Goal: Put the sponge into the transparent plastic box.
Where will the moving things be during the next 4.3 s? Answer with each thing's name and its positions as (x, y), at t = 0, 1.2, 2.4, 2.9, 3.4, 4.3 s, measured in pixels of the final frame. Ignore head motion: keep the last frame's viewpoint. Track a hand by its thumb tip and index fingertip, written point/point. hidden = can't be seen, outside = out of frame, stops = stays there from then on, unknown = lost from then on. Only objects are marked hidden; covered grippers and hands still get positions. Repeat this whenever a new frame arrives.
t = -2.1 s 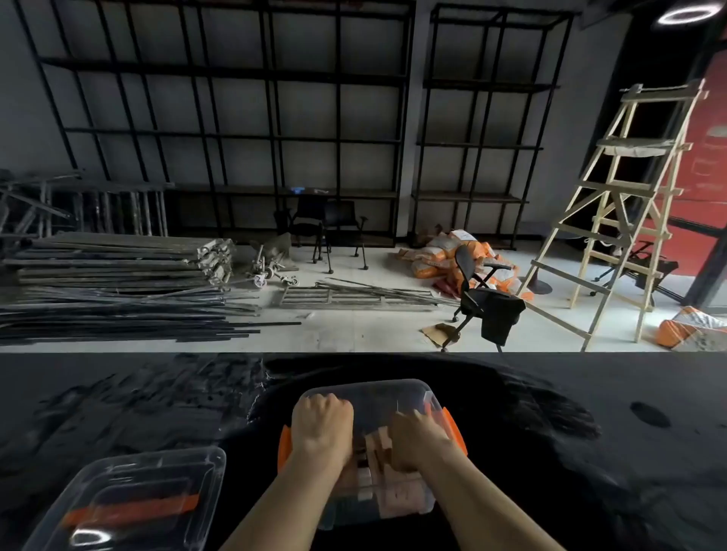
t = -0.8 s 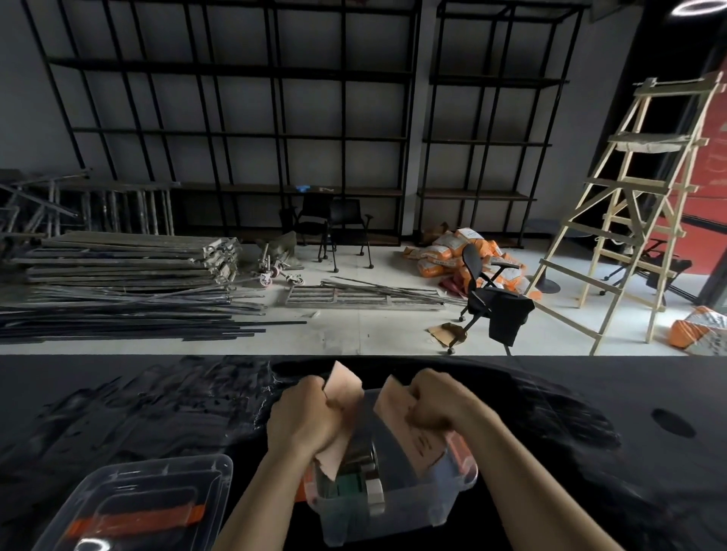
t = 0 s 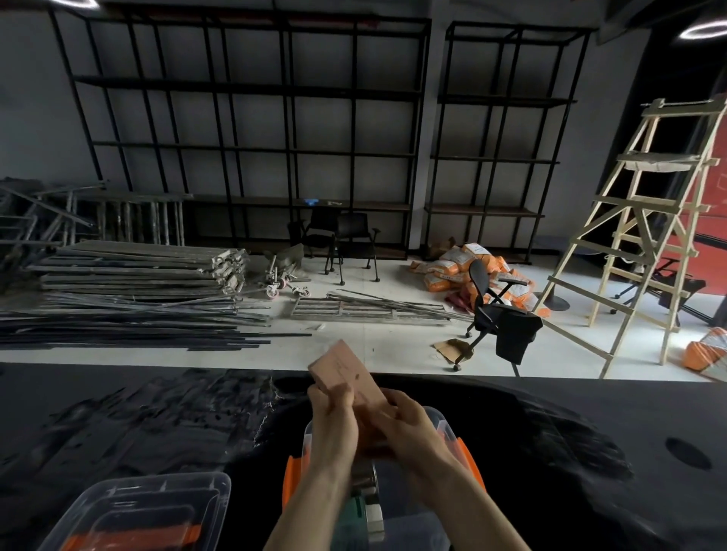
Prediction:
transparent plastic box with orange latches: (384, 489) (384, 489) (384, 489) (369, 484) (364, 485) (363, 484)
pink rectangular sponge: (373, 415) (367, 411) (358, 387) (404, 461) (413, 485) (413, 497)
pink rectangular sponge: (346, 383) (368, 395) (351, 377) (398, 449) (407, 474) (407, 488)
left hand: (348, 387)/(346, 387) (326, 368)/(332, 373) (394, 366)/(348, 377) (435, 455)/(385, 445) (440, 467)/(408, 458) (435, 486)/(387, 464)
right hand: (361, 413)/(361, 398) (397, 363)/(390, 389) (400, 395)/(379, 415) (436, 420)/(439, 437) (435, 421)/(436, 445) (441, 420)/(441, 445)

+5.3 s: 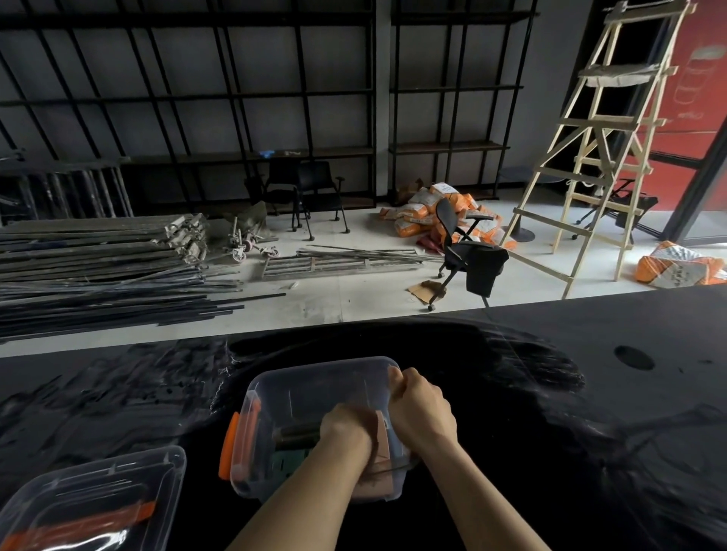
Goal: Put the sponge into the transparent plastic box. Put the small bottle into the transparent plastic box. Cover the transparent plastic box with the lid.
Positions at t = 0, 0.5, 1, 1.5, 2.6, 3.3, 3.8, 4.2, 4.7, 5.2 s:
transparent plastic box with orange latches: (318, 432) (320, 430) (320, 429) (322, 429) (333, 435) (333, 434) (328, 435) (323, 436) stops
transparent lid with orange handle: (82, 523) (82, 523) (82, 523) (82, 523) (82, 523) (82, 523) (82, 523) (82, 523) (82, 523) (99, 523)
pink rectangular sponge: (375, 457) (373, 457) (376, 459) (374, 457) (342, 463) stops
pink rectangular sponge: (373, 452) (371, 451) (374, 454) (371, 452) (339, 456) stops
small green bottle with white cap: (290, 462) (290, 462) (290, 462) (290, 462) (290, 462) (287, 480) (283, 472) stops
small metal cup: (296, 436) (296, 436) (296, 436) (296, 436) (289, 422) (285, 420) stops
left hand: (365, 439)/(361, 434) (359, 445)/(358, 433) (365, 450)/(369, 431) (354, 449)/(352, 435) (281, 427)/(285, 410) (253, 398)/(254, 386) (248, 392)/(254, 385) (247, 390)/(254, 383) (145, 408)/(150, 400) outside
right hand: (395, 361)/(398, 386) (395, 361)/(398, 385) (396, 362)/(399, 384) (392, 361)/(395, 386) (361, 441)/(357, 440) (299, 448)/(306, 453) (306, 397)/(312, 420) (280, 392)/(289, 427) (173, 384)/(172, 393) (132, 495)/(162, 476)

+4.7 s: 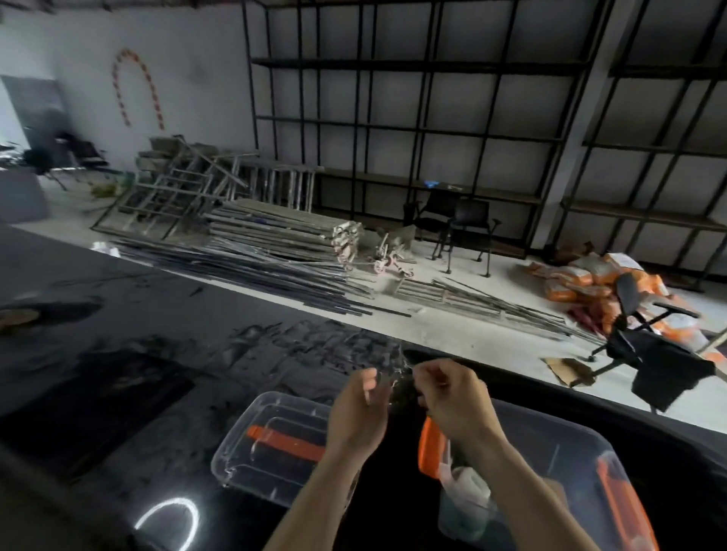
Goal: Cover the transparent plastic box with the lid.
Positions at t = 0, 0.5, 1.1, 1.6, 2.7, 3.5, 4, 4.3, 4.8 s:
transparent plastic box with orange latches: (536, 483) (536, 483) (536, 483) (536, 483) (536, 483) (536, 483) (531, 473) (533, 470) (524, 468)
transparent lid with orange handle: (289, 445) (301, 449) (376, 340) (524, 370) (524, 413) (516, 452) (514, 434) stops
pink rectangular sponge: (552, 494) (552, 494) (552, 494) (552, 494) (552, 494) (552, 494) (552, 494) (552, 494) (565, 487)
small green bottle with white cap: (466, 503) (466, 503) (466, 503) (466, 503) (466, 503) (466, 503) (466, 503) (466, 503) (470, 476)
small metal cup: (477, 443) (477, 441) (477, 441) (477, 441) (477, 441) (477, 441) (477, 441) (477, 441) (480, 426)
left hand: (383, 380)/(380, 374) (255, 428)/(234, 428) (310, 322)/(320, 334) (451, 342)/(453, 336) (465, 376)/(455, 360) (467, 411)/(455, 389) (463, 390)/(438, 378) (467, 394)/(459, 381) (479, 405)/(461, 391)
right hand: (414, 371)/(410, 377) (342, 442)/(357, 438) (455, 354)/(446, 336) (621, 397)/(629, 380) (601, 400)/(611, 414) (593, 444)/(628, 480) (613, 436)/(634, 432) (615, 436)/(625, 424) (600, 426)/(599, 429)

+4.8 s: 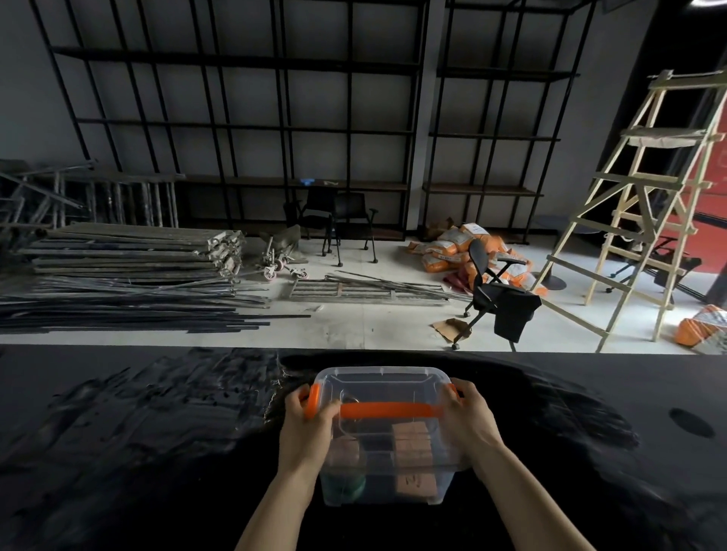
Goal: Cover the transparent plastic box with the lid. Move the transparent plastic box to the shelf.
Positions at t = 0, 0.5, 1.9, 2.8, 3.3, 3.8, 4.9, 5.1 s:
transparent plastic box with orange latches: (383, 443) (434, 450) hidden hidden hidden hidden hidden hidden
transparent lid with orange handle: (383, 411) (433, 420) hidden hidden hidden hidden hidden hidden
pink rectangular sponge: (415, 459) (468, 471) hidden hidden hidden hidden hidden hidden
pink rectangular sponge: (413, 449) (469, 461) hidden hidden hidden hidden hidden hidden
small green bottle with white cap: (344, 468) (391, 472) hidden hidden hidden hidden hidden hidden
small metal cup: (346, 416) (394, 419) hidden hidden hidden hidden hidden hidden
left hand: (339, 397)/(323, 389) (388, 400)/(375, 385) unknown
right hand: (442, 380)/(446, 382) (493, 398)/(491, 396) unknown

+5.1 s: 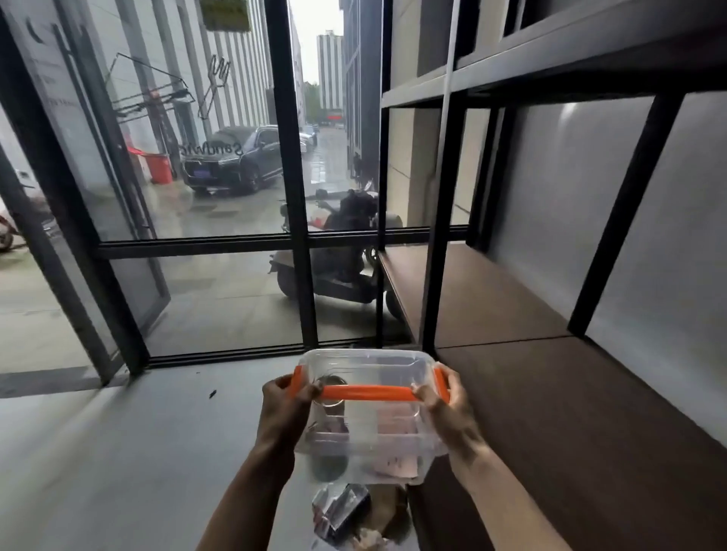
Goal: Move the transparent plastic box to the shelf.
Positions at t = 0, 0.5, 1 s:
transparent plastic box with orange latches: (367, 425) (512, 378) (608, 495)
transparent lid with orange handle: (368, 394) (519, 364) (623, 485)
small green bottle with white cap: (327, 451) (474, 372) (566, 465)
small metal cup: (329, 395) (491, 349) (599, 450)
left hand: (325, 380)/(319, 381) (486, 341)/(478, 330) (563, 440)/(599, 422)
right hand: (414, 383)/(432, 361) (558, 376)/(598, 380) (684, 537)/outside

